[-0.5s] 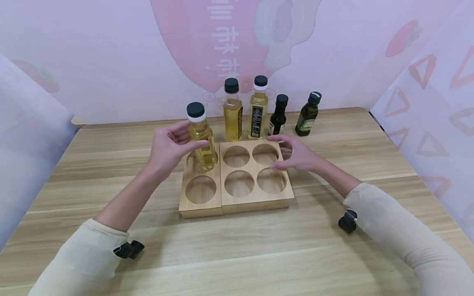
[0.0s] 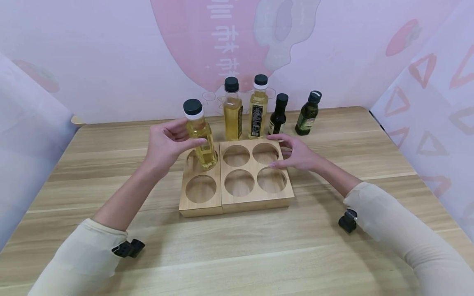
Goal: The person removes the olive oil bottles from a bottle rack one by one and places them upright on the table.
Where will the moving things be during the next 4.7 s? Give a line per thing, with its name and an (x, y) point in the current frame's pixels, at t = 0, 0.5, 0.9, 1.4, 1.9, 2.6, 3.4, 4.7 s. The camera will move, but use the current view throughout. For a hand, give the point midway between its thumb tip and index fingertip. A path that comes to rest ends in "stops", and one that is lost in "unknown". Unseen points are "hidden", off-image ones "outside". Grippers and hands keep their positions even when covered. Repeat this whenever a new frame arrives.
clear olive oil bottle with dark cap: (201, 136) (197, 132) (195, 130) (193, 128) (188, 124) (173, 116) (159, 112) (165, 120)
left hand: (194, 130) (188, 124) (184, 122) (183, 120) (177, 115) (163, 108) (150, 103) (154, 109)

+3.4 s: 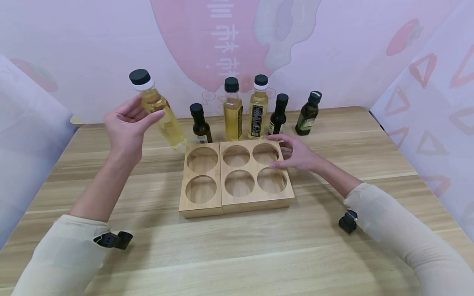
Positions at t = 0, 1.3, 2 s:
clear olive oil bottle with dark cap: (159, 113) (165, 120) (166, 121)
left hand: (149, 103) (154, 109) (156, 112)

